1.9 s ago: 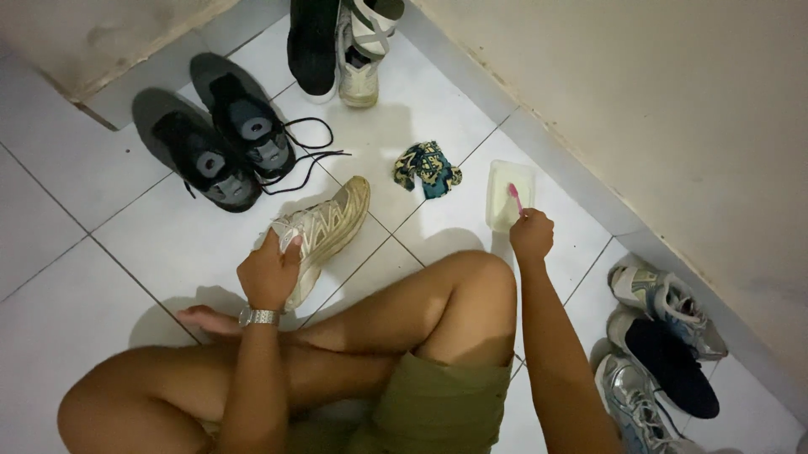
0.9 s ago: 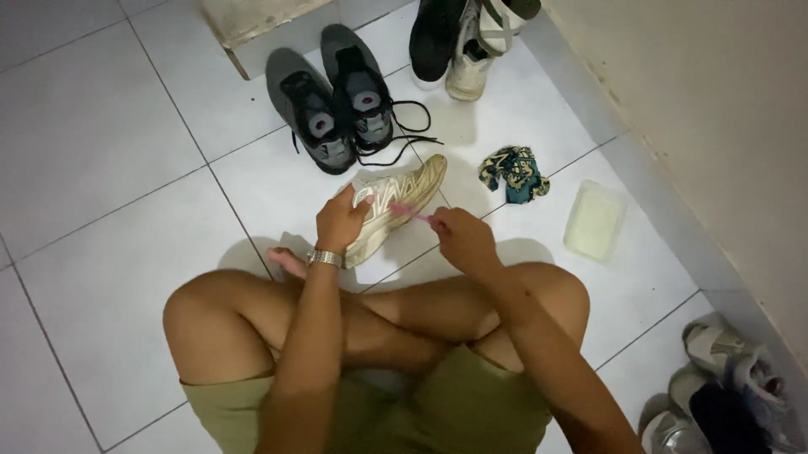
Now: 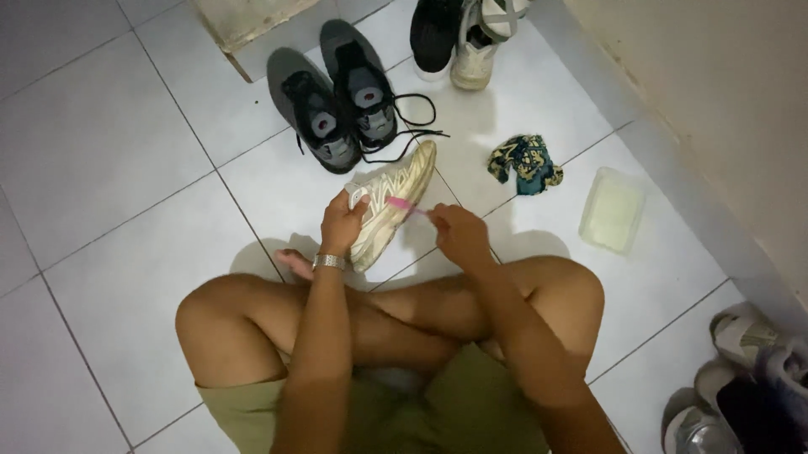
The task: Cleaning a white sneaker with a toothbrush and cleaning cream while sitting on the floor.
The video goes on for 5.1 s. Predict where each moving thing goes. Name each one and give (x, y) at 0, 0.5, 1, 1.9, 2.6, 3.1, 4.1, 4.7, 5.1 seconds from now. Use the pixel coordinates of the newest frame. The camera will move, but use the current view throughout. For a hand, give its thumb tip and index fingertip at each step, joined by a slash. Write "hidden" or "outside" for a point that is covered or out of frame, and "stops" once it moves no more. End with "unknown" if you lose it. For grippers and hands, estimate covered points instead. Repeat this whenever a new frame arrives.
white sneaker: (390, 202) (390, 201) (390, 201) (394, 196) (395, 200) (401, 198) (394, 194) (392, 185) (398, 189)
pink toothbrush: (414, 209) (419, 206) (411, 219) (419, 200) (420, 201) (430, 198) (419, 206) (412, 237) (417, 231)
left hand: (365, 198)/(363, 189) (363, 201)/(361, 194) (359, 203)/(360, 195) (363, 202)/(363, 190) (369, 205)/(365, 193) (376, 210)/(368, 196) (354, 211)/(363, 204) (362, 196)/(364, 182) (366, 199)/(364, 184)
right hand: (437, 215)/(432, 217) (440, 216)/(437, 223) (429, 228)/(430, 236) (437, 210)/(437, 221) (437, 216)/(439, 221) (443, 211)/(443, 220) (438, 215)/(439, 226) (439, 244)/(433, 245) (440, 238)/(438, 242)

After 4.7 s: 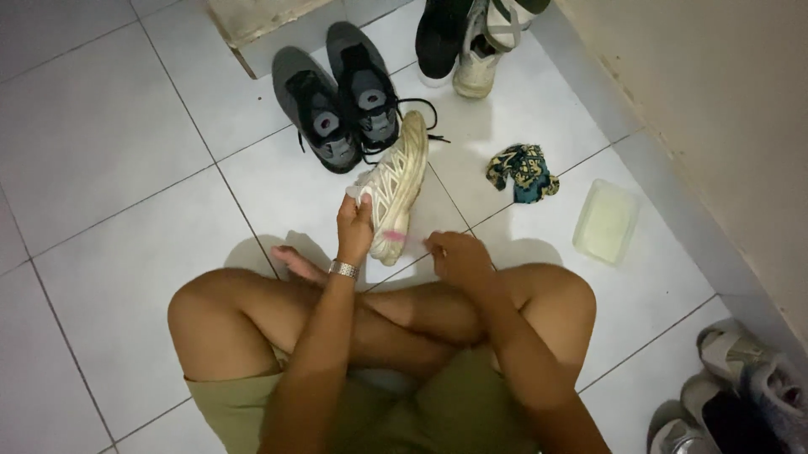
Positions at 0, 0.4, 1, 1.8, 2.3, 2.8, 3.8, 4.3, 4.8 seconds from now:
white sneaker: (394, 187) (400, 191) (392, 202) (373, 208) stops
pink toothbrush: (413, 240) (418, 233) (459, 194) (443, 224) (441, 234) (440, 231) (438, 225) (437, 230) (437, 253)
left hand: (364, 197)/(366, 183) (367, 200)/(366, 185) (382, 199)/(361, 206) (378, 214)/(355, 185) (375, 214)/(357, 181) (373, 213)/(356, 183) (379, 208)/(357, 186) (376, 213)/(359, 183) (374, 212)/(356, 180)
right hand: (439, 247)/(433, 248) (440, 241)/(438, 245) (471, 211)/(469, 212) (460, 237)/(459, 233) (459, 244)/(457, 240) (462, 246)/(458, 240) (457, 236)/(455, 238) (458, 237)/(455, 238) (458, 255)/(454, 253)

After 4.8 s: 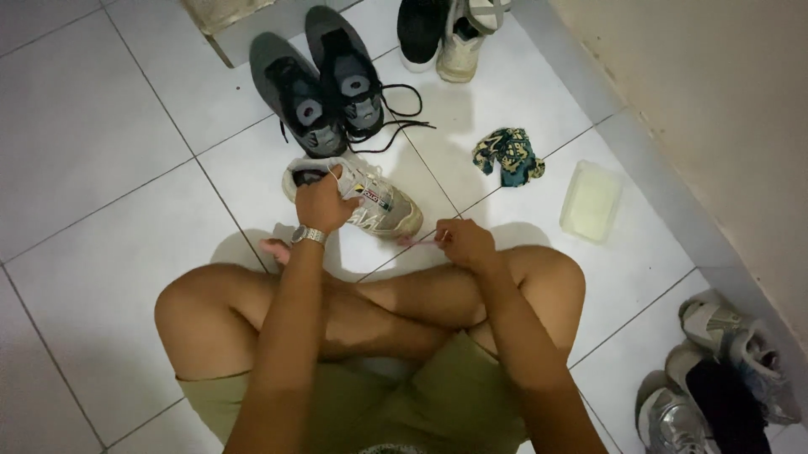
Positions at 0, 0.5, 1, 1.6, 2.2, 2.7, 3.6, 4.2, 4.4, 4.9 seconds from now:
pink toothbrush: (423, 242) (419, 227) (427, 222) (414, 222) (418, 209) (431, 190) (423, 202) (437, 187) stops
left hand: (358, 203)/(338, 170) (358, 196)/(333, 169) (358, 194)/(331, 167) (360, 194)/(335, 166) (350, 180)/(318, 165) (352, 181)/(325, 166) (364, 181)/(320, 163) stops
right hand: (444, 243)/(440, 242) (444, 226)/(436, 224) (452, 217)/(448, 217) (435, 220)/(430, 219) (437, 212)/(435, 212) (447, 206)/(442, 199) (443, 218)/(436, 208) (452, 204)/(447, 199) (449, 206)/(445, 199) (445, 206)/(442, 208)

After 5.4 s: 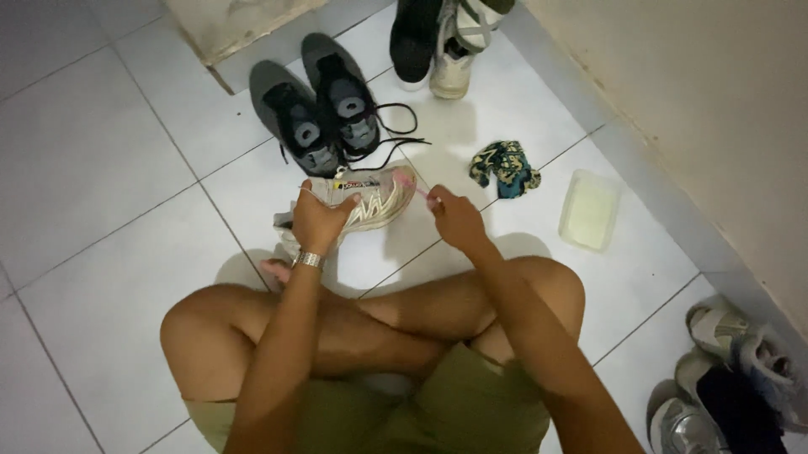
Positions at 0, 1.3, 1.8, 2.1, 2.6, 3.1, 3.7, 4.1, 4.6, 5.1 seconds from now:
pink toothbrush: (419, 192) (423, 199) (422, 203) (425, 200) (426, 202) (424, 205) (416, 217) (419, 215) (410, 212) (391, 218)
right hand: (435, 202)/(432, 206) (439, 205)/(435, 214) (436, 210)/(435, 217) (441, 210)/(439, 218) (442, 212)/(440, 219) (441, 217)/(437, 217) (433, 225)/(432, 230) (437, 224)/(432, 227) (429, 225)/(424, 229) (408, 228)/(407, 235)

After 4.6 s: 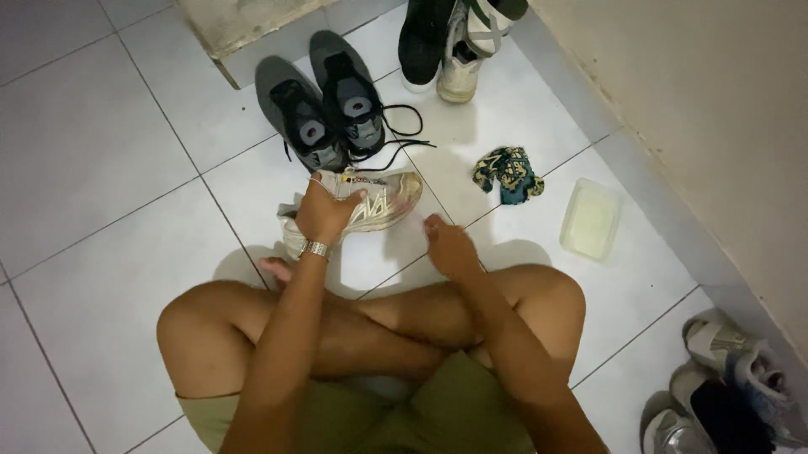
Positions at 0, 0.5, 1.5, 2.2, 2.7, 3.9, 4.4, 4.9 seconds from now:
white sneaker: (360, 206) (358, 206) (356, 202) (360, 215) (357, 217) (367, 220) stops
pink toothbrush: (415, 212) (397, 217) (403, 208) (394, 225) (381, 238) (396, 224) stops
left hand: (363, 194)/(318, 176) (363, 191)/(315, 174) (358, 191)/(315, 173) (351, 201)/(334, 201) (351, 200)/(330, 203) (346, 207)/(336, 201) stops
right hand: (434, 226)/(428, 230) (414, 228)/(412, 235) (419, 219)/(420, 225) (413, 233)/(415, 236) (400, 242)/(404, 247) (414, 234)/(409, 235) (404, 233)/(408, 243) (403, 237)/(407, 240)

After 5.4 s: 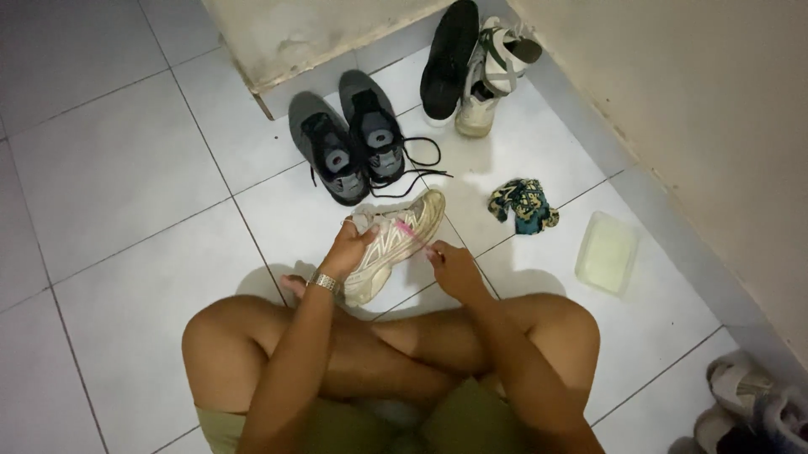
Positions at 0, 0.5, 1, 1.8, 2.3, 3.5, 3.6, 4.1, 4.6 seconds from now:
white sneaker: (388, 243) (390, 244) (389, 244) (390, 244) (391, 244) (396, 244) (399, 243) (400, 243) (381, 226)
pink toothbrush: (415, 238) (418, 242) (422, 239) (415, 242) (414, 243) (438, 236) (433, 243) (430, 247) (450, 245)
left hand: (365, 230)/(359, 222) (363, 230)/(357, 219) (373, 230)/(360, 219) (366, 230)/(361, 221) (368, 230)/(356, 220) (379, 233)/(365, 220) (384, 235)/(366, 220) (389, 236)/(371, 221) (379, 241)/(369, 214)
right hand: (428, 250)/(431, 256) (429, 253)/(427, 259) (434, 249)/(430, 255) (428, 258)/(423, 259) (426, 258)/(424, 261) (454, 249)/(448, 256) (444, 259)/(441, 259) (441, 257)/(437, 264) (460, 256)/(460, 261)

